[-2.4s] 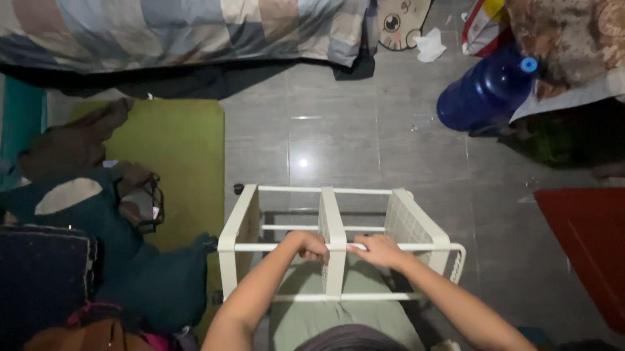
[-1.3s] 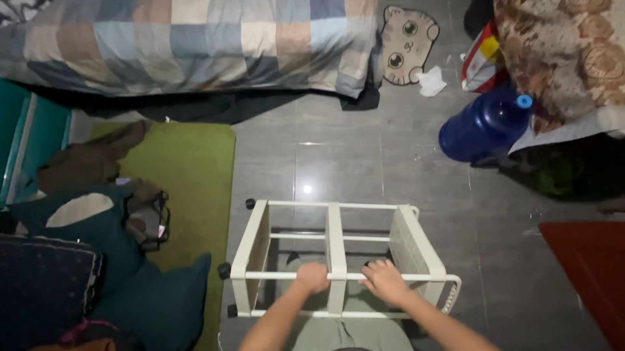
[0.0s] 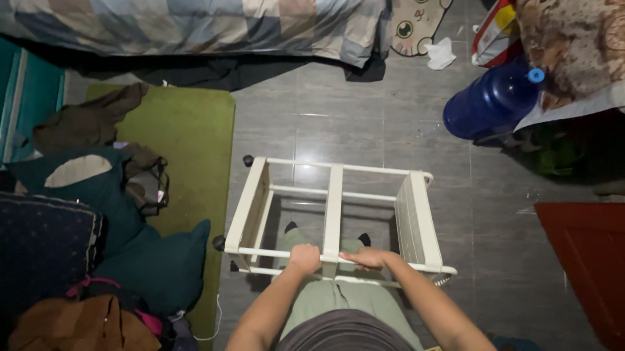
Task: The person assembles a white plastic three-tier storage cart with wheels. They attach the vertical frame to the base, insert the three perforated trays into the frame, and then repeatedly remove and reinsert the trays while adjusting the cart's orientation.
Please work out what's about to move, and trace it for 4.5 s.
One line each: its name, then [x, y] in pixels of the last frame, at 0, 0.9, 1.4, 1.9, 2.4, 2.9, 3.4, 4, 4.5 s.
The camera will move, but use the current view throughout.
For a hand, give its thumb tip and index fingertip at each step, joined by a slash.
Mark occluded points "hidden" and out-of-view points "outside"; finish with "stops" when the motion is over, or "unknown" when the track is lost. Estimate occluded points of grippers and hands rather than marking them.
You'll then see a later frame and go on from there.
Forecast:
white three-tier storage cart: [333, 222] [320, 228] [318, 209] [330, 208] [352, 220] [362, 182] [378, 192] [388, 186] [382, 184]
left hand: [317, 259]/[313, 259] [314, 231]/[312, 224] [309, 213]/[309, 206] [321, 206]/[321, 199] [332, 212]/[323, 196] [312, 209]/[305, 200] [158, 135]/[169, 115] [145, 144]/[168, 156] [184, 129]/[206, 141]
right hand: [342, 255]/[364, 270] [383, 232]/[388, 215] [372, 254]/[375, 243] [362, 247]/[366, 238] [369, 211]/[377, 213] [392, 194]/[395, 198] [421, 184]/[425, 199] [428, 187]/[433, 204] [421, 184]/[431, 204]

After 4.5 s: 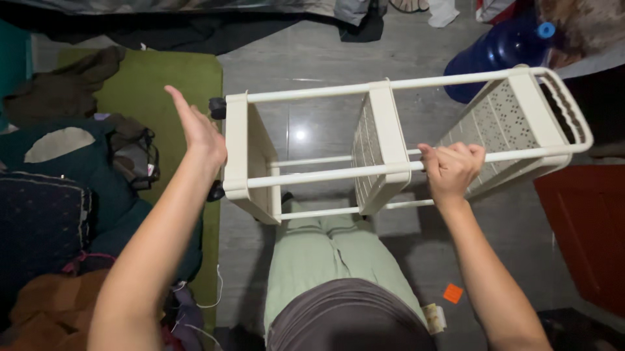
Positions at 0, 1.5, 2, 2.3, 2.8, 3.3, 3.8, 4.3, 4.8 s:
white three-tier storage cart: [380, 146] [341, 162] [357, 195] [370, 191] [354, 176] [359, 166] [359, 168] [363, 164] [365, 163]
left hand: [166, 92]/[192, 107] [241, 178]/[225, 166] [231, 135]/[235, 132] [169, 152]/[179, 145] [202, 146]/[218, 150] [224, 142]/[249, 144] [245, 149]/[244, 148] [236, 160]/[235, 159] [242, 222]/[225, 228]
right hand: [421, 145]/[430, 166] [372, 231]/[384, 225] [401, 165]/[412, 172] [415, 173]/[421, 179] [411, 161]/[418, 169] [421, 155]/[427, 169] [418, 160]/[422, 173] [423, 157]/[428, 167] [420, 157]/[424, 166]

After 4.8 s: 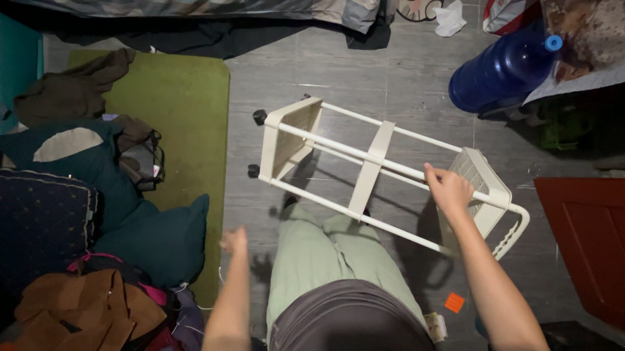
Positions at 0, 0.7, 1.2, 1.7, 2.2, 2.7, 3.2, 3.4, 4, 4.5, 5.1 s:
white three-tier storage cart: [371, 171] [364, 165] [381, 196] [370, 184] [356, 181] [359, 194] [354, 201] [352, 199] [345, 196] [351, 189] [349, 205]
left hand: [244, 224]/[227, 229] [325, 192]/[331, 200] [371, 235]/[373, 235] [414, 259]/[386, 203] [339, 207]/[318, 167] [291, 195]/[295, 172] [298, 185]/[300, 186] [296, 192]/[296, 189] [291, 188]/[287, 182] [296, 186]/[291, 171] [297, 207]/[292, 192]
right hand: [427, 167]/[430, 176] [410, 178]/[413, 172] [381, 179]/[387, 174] [377, 163]/[374, 164] [433, 141]/[433, 137] [448, 181]/[419, 178] [429, 187]/[416, 188] [427, 189]/[416, 187] [406, 188]/[413, 184] [418, 187]/[413, 182] [410, 203]/[403, 205]

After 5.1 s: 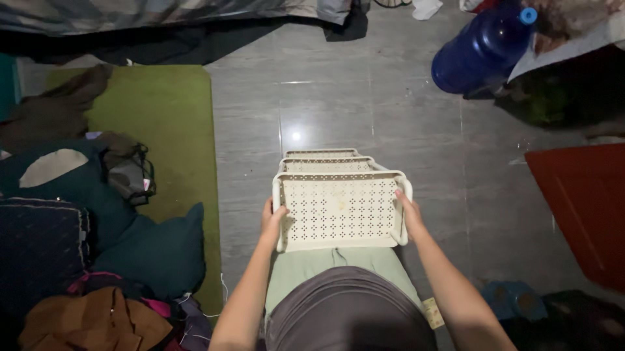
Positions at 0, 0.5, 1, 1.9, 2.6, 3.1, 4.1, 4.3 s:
white three-tier storage cart: [339, 202] [337, 198] [342, 182] [336, 176] [333, 165] [335, 136] [333, 103] [348, 96]
left hand: [286, 210]/[280, 195] [287, 192]/[277, 182] [292, 176]/[283, 174] [283, 180]/[277, 180] [282, 161]/[272, 167] [284, 140]/[274, 131] [249, 134]/[250, 119] [259, 126]/[272, 118]
right hand: [399, 193]/[394, 196] [391, 189]/[391, 187] [389, 179]/[399, 174] [389, 187]/[394, 181] [393, 167]/[393, 169] [397, 146]/[398, 144] [453, 75]/[446, 58] [465, 43]/[457, 35]

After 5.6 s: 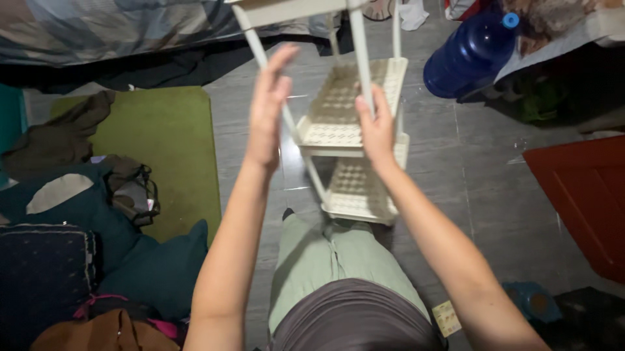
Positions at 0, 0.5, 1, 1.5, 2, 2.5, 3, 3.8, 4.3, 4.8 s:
white three-tier storage cart: [350, 107] [376, 119] [304, 120] [332, 109] [323, 102] [325, 102] [336, 95] [335, 123] [338, 94] [341, 87]
left hand: [280, 89]/[285, 59] [318, 98]/[343, 100] [350, 80]/[363, 67] [200, 105]/[198, 86] [213, 92]/[232, 103] [235, 69]/[250, 69] [241, 51]/[255, 65] [248, 73]/[260, 82] [246, 68]/[253, 73] [241, 49]/[249, 67]
right hand: [357, 98]/[357, 88] [445, 54]/[459, 29] [373, 111]/[362, 118] [420, 91]/[413, 106] [439, 65]/[416, 86] [421, 69]/[414, 77] [436, 62]/[429, 53] [426, 76]/[420, 78] [437, 71]/[435, 61] [441, 56]/[442, 52]

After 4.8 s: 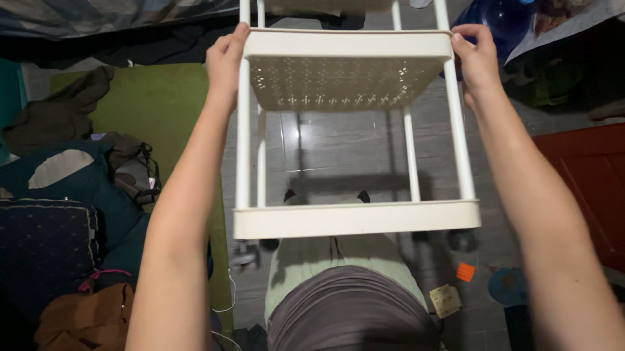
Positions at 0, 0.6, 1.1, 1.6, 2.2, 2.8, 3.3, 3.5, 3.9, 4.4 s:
white three-tier storage cart: [347, 70] [344, 111] [340, 170] [330, 135] [339, 129] [345, 84] [337, 43] [334, 44] [339, 64] [342, 114]
left hand: [242, 28]/[251, 47] [236, 70]/[254, 67] [227, 119]/[239, 108] [235, 111]/[238, 104] [239, 108]/[247, 105] [213, 64]/[228, 55] [161, 23]/[223, 47] [145, 25]/[230, 58] [177, 50]/[239, 64] [246, 111]/[258, 103]
right hand: [455, 37]/[456, 33] [451, 57]/[450, 56] [427, 84]/[422, 94] [432, 98]/[424, 104] [444, 87]/[432, 90] [449, 58]/[436, 52] [488, 17]/[448, 34] [486, 36]/[458, 13] [465, 49]/[459, 59] [434, 102]/[434, 95]

